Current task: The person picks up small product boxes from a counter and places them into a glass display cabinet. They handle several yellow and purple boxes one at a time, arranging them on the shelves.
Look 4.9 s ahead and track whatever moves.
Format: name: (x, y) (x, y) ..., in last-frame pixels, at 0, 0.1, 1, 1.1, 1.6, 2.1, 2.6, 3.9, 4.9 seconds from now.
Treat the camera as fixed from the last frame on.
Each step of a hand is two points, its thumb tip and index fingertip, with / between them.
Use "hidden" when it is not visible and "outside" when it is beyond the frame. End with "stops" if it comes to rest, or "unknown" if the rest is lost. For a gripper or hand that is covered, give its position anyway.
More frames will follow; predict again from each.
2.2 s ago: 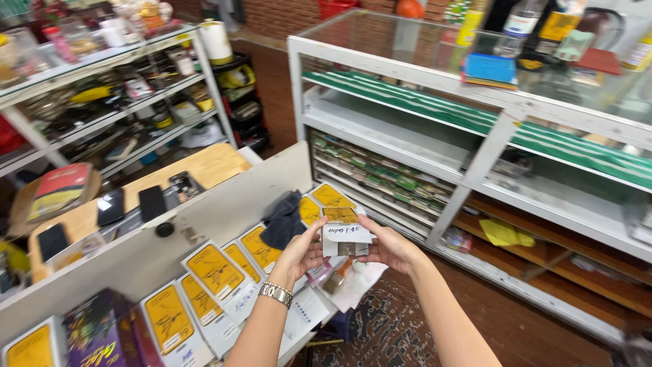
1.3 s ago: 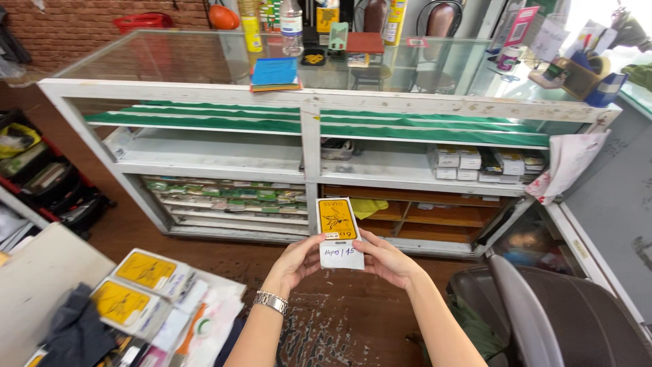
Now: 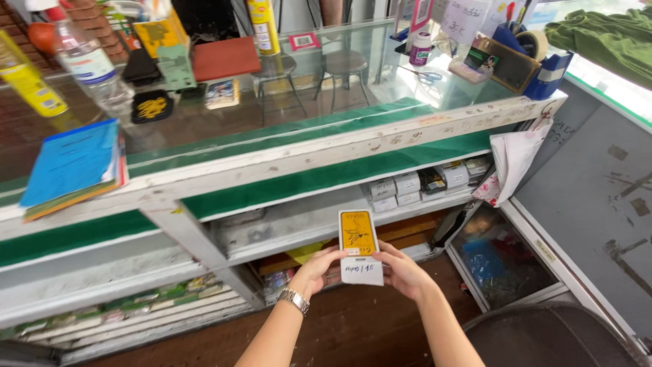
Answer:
yellow and white box labelled 14pro/15: (359, 245) (359, 239) (350, 208) (352, 210) (355, 207) (351, 201) (359, 199) stops
left hand: (345, 253)/(349, 249) (346, 247)/(350, 243) (342, 210)/(336, 207) (344, 209)/(336, 204) (350, 204)/(338, 198) (355, 203)/(355, 201) (347, 201)/(348, 202) outside outside
right hand: (375, 254)/(370, 242) (374, 247)/(370, 235) (362, 211)/(363, 204) (362, 212)/(364, 206) (363, 206)/(375, 211) (365, 205)/(376, 207) (353, 196)/(362, 193) outside outside

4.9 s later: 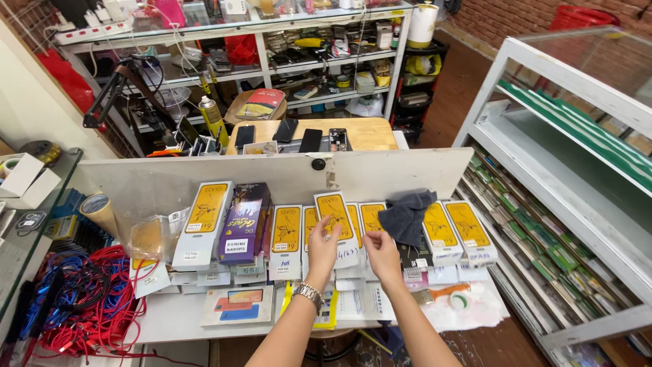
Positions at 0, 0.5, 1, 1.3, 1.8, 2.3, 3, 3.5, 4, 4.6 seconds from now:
yellow and white box labelled 14(6.7): (335, 226) (332, 223) (364, 211) (408, 228) (559, 336) outside outside outside outside outside
left hand: (339, 228)/(328, 218) (320, 222)/(317, 221) (352, 213)/(345, 211) (392, 226)/(385, 223) (530, 324)/(519, 304) outside outside outside outside outside
right hand: (366, 238)/(370, 235) (346, 231)/(345, 226) (379, 219)/(377, 213) (424, 240)/(422, 234) (575, 363)/(570, 345) outside outside outside outside outside

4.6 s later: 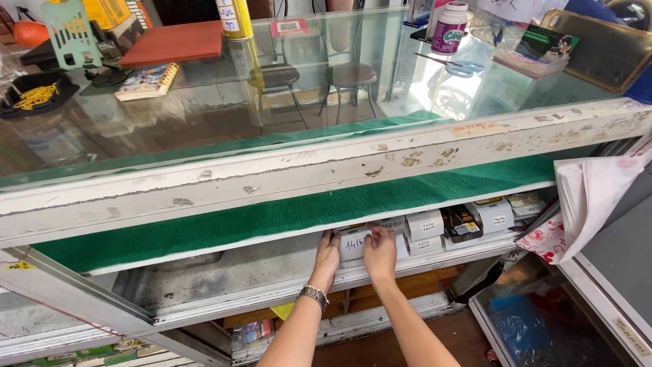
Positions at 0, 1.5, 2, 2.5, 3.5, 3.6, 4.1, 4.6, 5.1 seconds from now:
yellow and white box labelled 14(6.7): (354, 242) (356, 291) (356, 291) hidden hidden hidden hidden hidden hidden
left hand: (338, 234)/(333, 224) (210, 328)/(228, 306) outside unknown
right hand: (370, 235)/(371, 228) (273, 289)/(277, 273) outside unknown

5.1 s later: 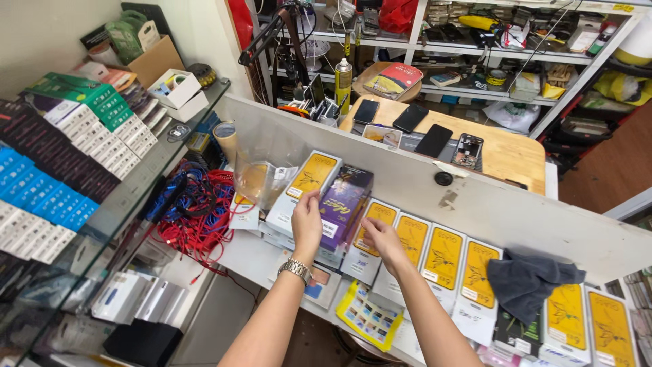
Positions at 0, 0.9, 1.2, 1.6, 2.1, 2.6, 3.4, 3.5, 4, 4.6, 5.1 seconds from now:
dark violet Glass box: (341, 205) (342, 194) (339, 193) (364, 200) (388, 217) (438, 237) stops
plum and gold Glass box: (352, 224) (330, 242) (328, 241) (360, 248) (384, 267) (390, 230) (401, 217) (404, 213) (445, 233) (530, 289) (414, 223)
left hand: (313, 198)/(318, 192) (338, 194)/(334, 197) (335, 194)/(338, 200) (358, 203)/(359, 209) (383, 220)/(387, 234) (393, 222)/(378, 210) (386, 205)/(392, 218) (391, 191)/(392, 212) (438, 197)/(424, 225) (508, 256)/(506, 273) (398, 216)/(397, 214)
right hand: (362, 218)/(358, 221) (358, 207)/(359, 209) (357, 203)/(349, 212) (386, 210)/(381, 219) (406, 227)/(406, 220) (456, 250)/(452, 243) (411, 220)/(418, 216) (423, 214)/(419, 216) (481, 226)/(465, 234) (556, 297)/(546, 287) (424, 237)/(434, 223)

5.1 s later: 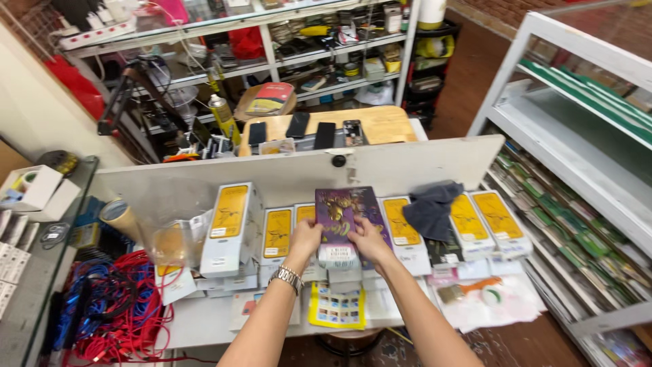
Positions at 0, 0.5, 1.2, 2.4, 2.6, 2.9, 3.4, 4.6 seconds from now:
dark violet Glass box: (371, 212) (352, 224) (433, 234) outside outside outside outside outside
plum and gold Glass box: (335, 226) (314, 221) (319, 241) stops
left hand: (320, 226)/(318, 225) (328, 233)/(328, 224) (420, 212)/(406, 207) outside outside outside outside outside
right hand: (349, 234)/(351, 218) (368, 225)/(374, 220) (438, 215)/(435, 234) outside outside outside outside outside

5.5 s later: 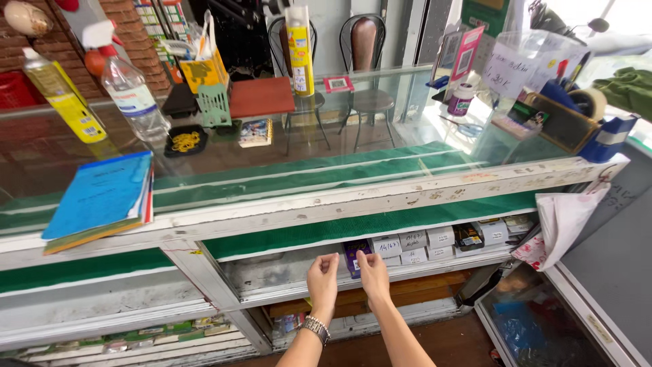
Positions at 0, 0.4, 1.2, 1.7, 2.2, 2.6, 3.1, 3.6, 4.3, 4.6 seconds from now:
left hand: (337, 255)/(337, 259) (312, 271)/(312, 272) outside outside unknown
right hand: (359, 252)/(360, 262) (331, 256)/(333, 266) outside outside unknown

